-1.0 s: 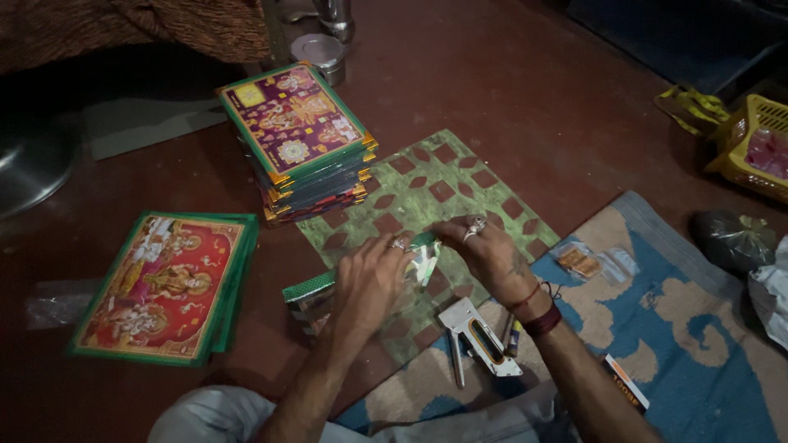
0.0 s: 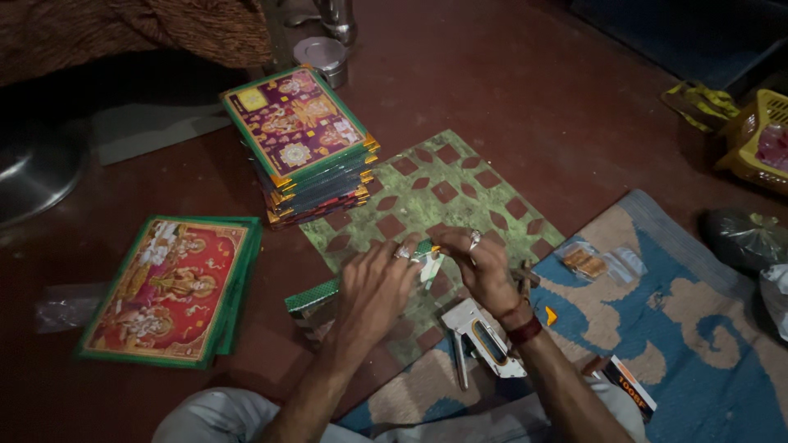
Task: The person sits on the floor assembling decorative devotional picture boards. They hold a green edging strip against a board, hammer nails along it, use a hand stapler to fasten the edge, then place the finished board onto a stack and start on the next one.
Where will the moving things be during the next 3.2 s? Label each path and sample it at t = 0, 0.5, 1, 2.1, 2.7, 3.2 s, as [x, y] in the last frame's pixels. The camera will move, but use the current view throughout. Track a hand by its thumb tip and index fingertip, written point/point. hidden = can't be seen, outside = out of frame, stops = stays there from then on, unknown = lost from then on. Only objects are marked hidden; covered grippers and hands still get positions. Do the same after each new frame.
slim metal rod tool: [462, 362] [462, 362] [462, 362] [462, 362] [431, 370] [415, 374]
left hand: [419, 266]/[413, 233] [439, 254]/[425, 230] [438, 251]/[424, 228] [433, 263]/[416, 244] stops
right hand: [447, 250]/[439, 240] [445, 247]/[439, 236] [448, 247]/[451, 227] [623, 390]/[590, 345] [426, 361]/[428, 354] [413, 385]/[413, 371]

